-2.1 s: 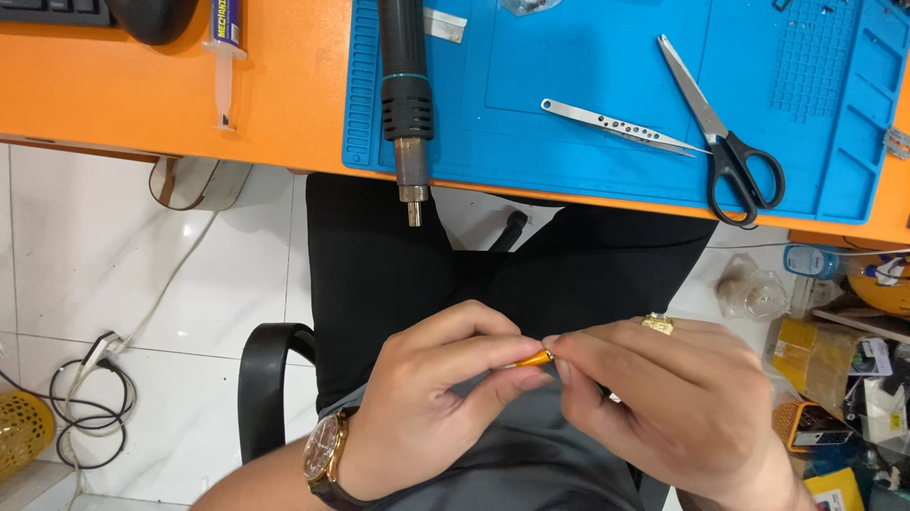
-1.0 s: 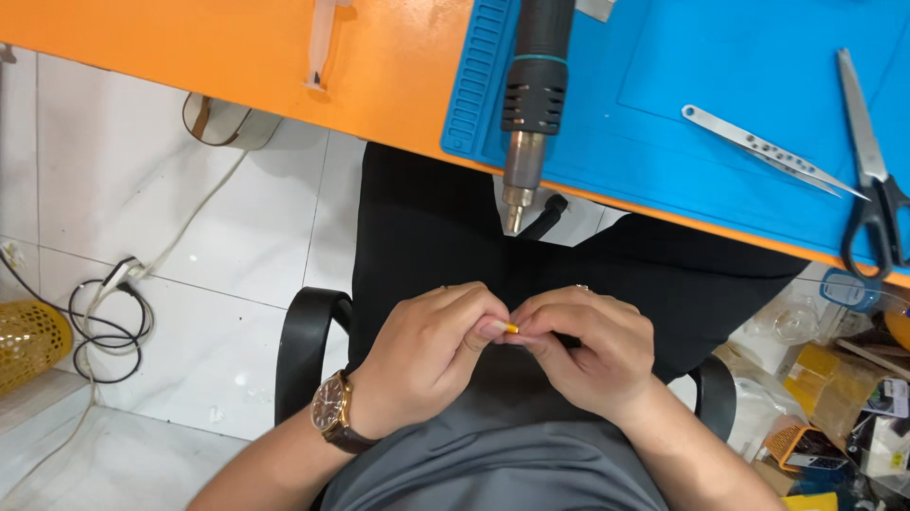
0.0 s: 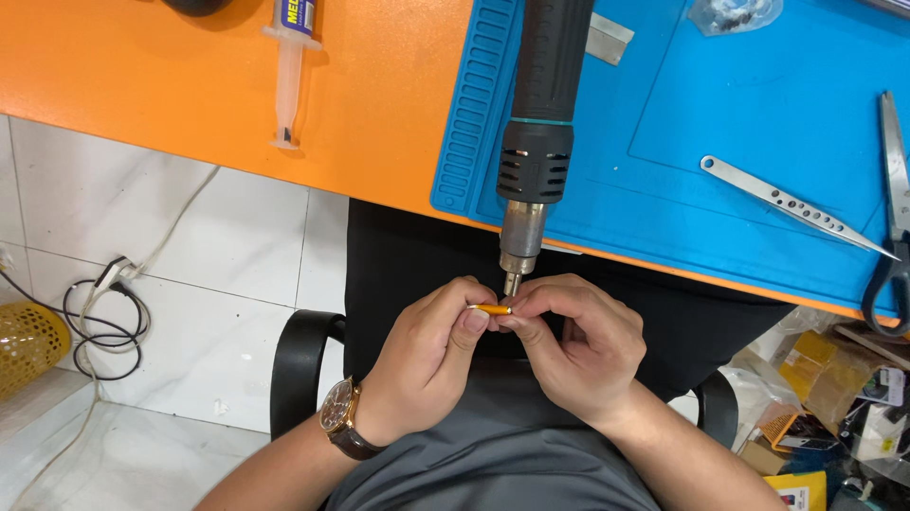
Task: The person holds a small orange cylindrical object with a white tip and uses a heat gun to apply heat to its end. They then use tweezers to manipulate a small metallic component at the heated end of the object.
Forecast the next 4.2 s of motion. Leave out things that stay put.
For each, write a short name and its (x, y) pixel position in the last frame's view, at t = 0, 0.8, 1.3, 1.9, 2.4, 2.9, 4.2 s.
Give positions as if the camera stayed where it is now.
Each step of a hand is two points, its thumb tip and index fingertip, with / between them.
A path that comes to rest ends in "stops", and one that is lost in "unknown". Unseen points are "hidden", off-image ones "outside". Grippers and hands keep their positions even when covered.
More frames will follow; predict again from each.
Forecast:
small orange cylinder with white tip: (492, 309) (494, 308) (522, 385) outside (573, 467) (587, 462) (598, 501)
left hand: (481, 313)/(495, 318) (483, 313)/(496, 320) (509, 397)/(523, 385) outside/(569, 493) (567, 477)/(570, 458) (578, 474)/(585, 485) (587, 488)/outside
right hand: (506, 311)/(520, 312) (508, 312)/(522, 310) (544, 386)/(547, 398) outside (597, 474)/(602, 472) (624, 470)/(606, 455) (642, 506)/(614, 497)

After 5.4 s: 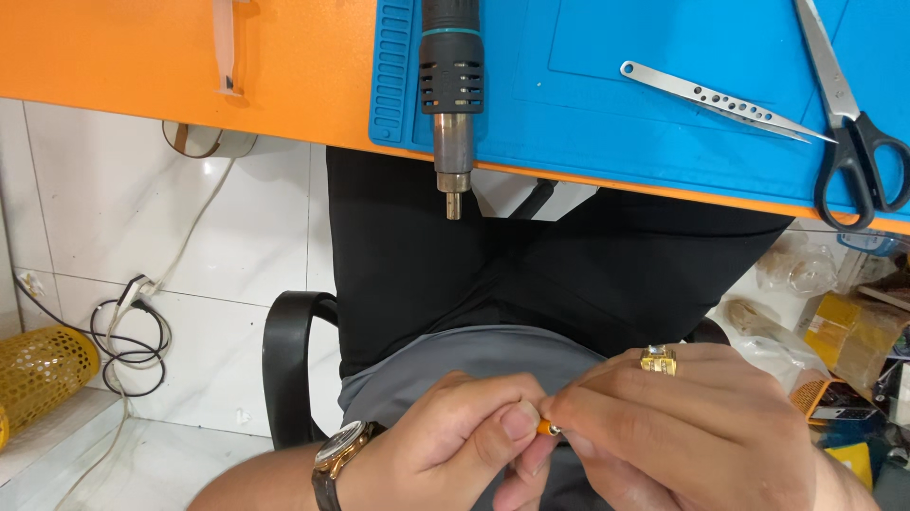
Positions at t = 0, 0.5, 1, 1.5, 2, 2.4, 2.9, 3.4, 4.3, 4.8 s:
small orange cylinder with white tip: (545, 427) (543, 429) (541, 399) (550, 410) (553, 437) (553, 450) (549, 424) (533, 397) (479, 303) (466, 254)
left hand: (533, 415)/(536, 462) (525, 415)/(527, 473) (528, 390)/(524, 445) (535, 402)/(532, 456) (537, 428)/(544, 474) (533, 440)/(554, 477) (543, 414)/(533, 465) (513, 397)/(529, 421) (462, 307)/(477, 318) (446, 253)/(465, 280)
right hand: (567, 424)/(557, 415) (568, 403)/(561, 411) (559, 395)/(555, 390) (574, 388)/(563, 397) (574, 421)/(561, 416) (571, 442)/(557, 436) (574, 405)/(559, 400) (554, 408)/(556, 389) (476, 309)/(491, 304) (469, 262)/(485, 255)

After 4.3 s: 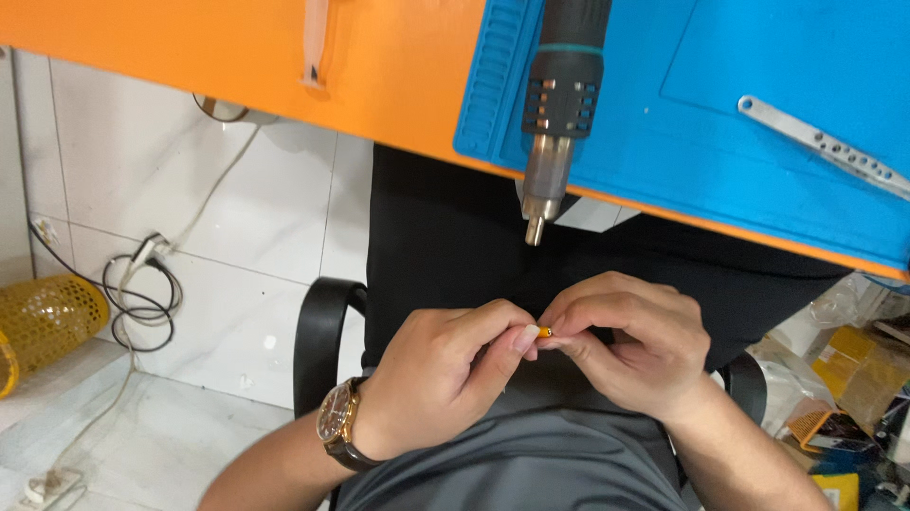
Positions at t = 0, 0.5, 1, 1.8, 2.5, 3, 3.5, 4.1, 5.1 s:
small orange cylinder with white tip: (542, 332) (530, 278) (525, 272) (527, 275) (582, 423) (596, 437) (563, 373) (534, 366) (497, 311)
left hand: (526, 336)/(535, 345) (513, 277)/(524, 303) (511, 271)/(517, 298) (514, 273)/(520, 305) (577, 428)/(579, 427) (591, 444)/(590, 443) (544, 372)/(544, 390) (516, 366)/(521, 385) (491, 318)/(494, 329)
right hand: (540, 339)/(554, 335) (533, 287)/(549, 280) (529, 285)/(541, 275) (529, 286)/(543, 278) (586, 419)/(614, 427) (593, 437)/(614, 437) (593, 381)/(592, 378) (556, 378)/(555, 366) (524, 309)/(530, 310)

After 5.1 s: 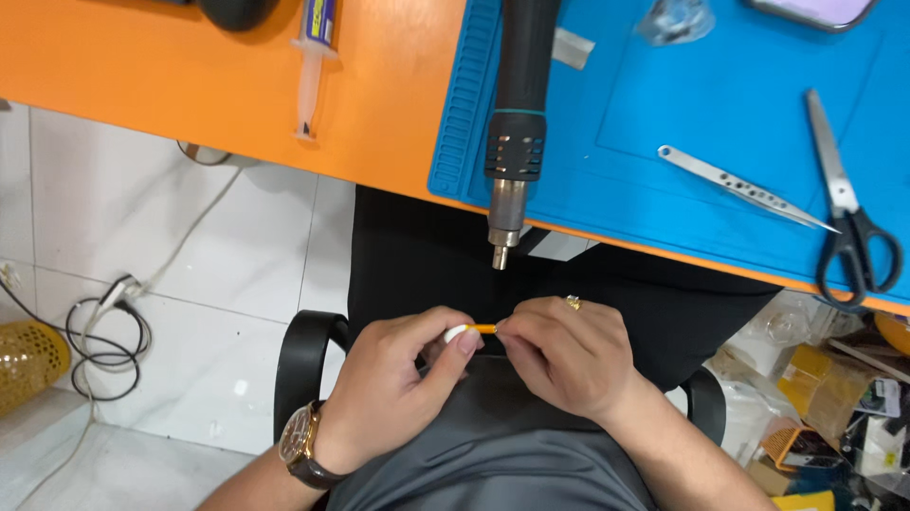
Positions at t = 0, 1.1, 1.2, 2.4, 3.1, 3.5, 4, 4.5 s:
small orange cylinder with white tip: (478, 329) (492, 303) (491, 307) (492, 299) (496, 292) (520, 331) (580, 433) (603, 428)
left hand: (473, 337)/(475, 347) (487, 311)/(497, 334) (487, 316)/(495, 338) (490, 313)/(483, 333) (493, 302)/(499, 321) (511, 336)/(512, 357) (583, 440)/(575, 435) (604, 436)/(593, 446)
right hand: (503, 327)/(509, 328) (520, 293)/(526, 301) (519, 298)/(525, 305) (519, 292)/(523, 297) (525, 284)/(531, 289) (551, 329)/(556, 330) (597, 440)/(619, 434) (633, 458)/(739, 481)

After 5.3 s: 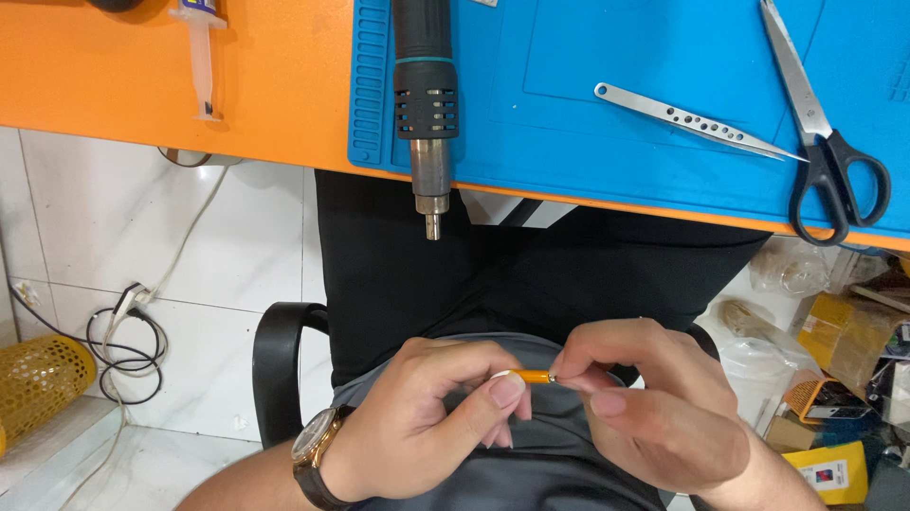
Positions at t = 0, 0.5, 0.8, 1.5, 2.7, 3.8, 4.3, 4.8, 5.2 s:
perforated metal tweezers: (697, 124) (697, 124) (697, 124) (697, 124) (697, 124) (708, 464) (644, 475) (655, 460) (714, 386)
left hand: (514, 378)/(519, 416) (509, 366)/(515, 418) (522, 347)/(529, 392) (533, 357)/(512, 410) (526, 373)/(506, 412) (519, 393)/(520, 431) (513, 385)/(532, 421) (518, 386)/(548, 411) (518, 393)/(539, 424)
right hand: (580, 363)/(603, 397) (569, 366)/(568, 371) (557, 347)/(529, 340) (564, 356)/(545, 359) (600, 300)/(578, 287) (685, 460)/(647, 409) (603, 501)/(581, 392) (703, 439)/(586, 398) (757, 380)/(740, 347)

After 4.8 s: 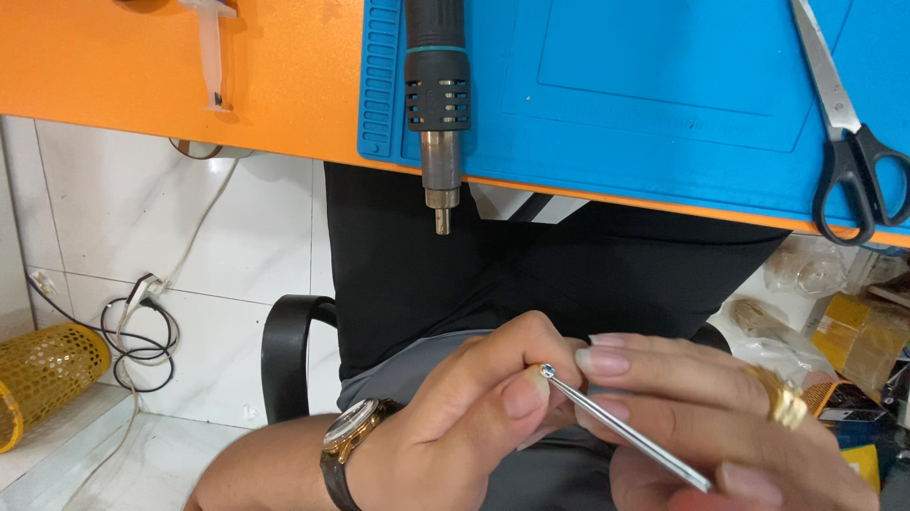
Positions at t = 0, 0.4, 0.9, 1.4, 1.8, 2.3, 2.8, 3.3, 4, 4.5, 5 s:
small orange cylinder with white tip: (543, 372) (550, 376) (559, 397) (568, 416) (553, 385) (550, 368) (554, 378) (555, 371) (557, 379) (544, 401) (542, 394)
perforated metal tweezers: (675, 466) (740, 392) (731, 345) (727, 353) (737, 426) (728, 444) (725, 439) (723, 436) (732, 454) (700, 495) (717, 485)
left hand: (535, 387)/(565, 413) (537, 396)/(556, 426) (539, 402)/(556, 433) (544, 415)/(558, 455) (529, 385)/(535, 436) (536, 375)/(537, 425) (536, 387)/(554, 429) (535, 381)/(543, 424) (543, 391)/(546, 435) (534, 416)/(545, 447) (534, 407)/(574, 440)
right hand: (727, 446)/(602, 399) (789, 387)/(769, 351) (748, 335)/(722, 332) (761, 358)/(721, 341) (817, 474)/(668, 401) (802, 468)/(651, 395) (838, 485)/(768, 417) (801, 475)/(754, 407) (805, 498)/(771, 433) (708, 459)/(576, 425) (620, 484)/(689, 435)

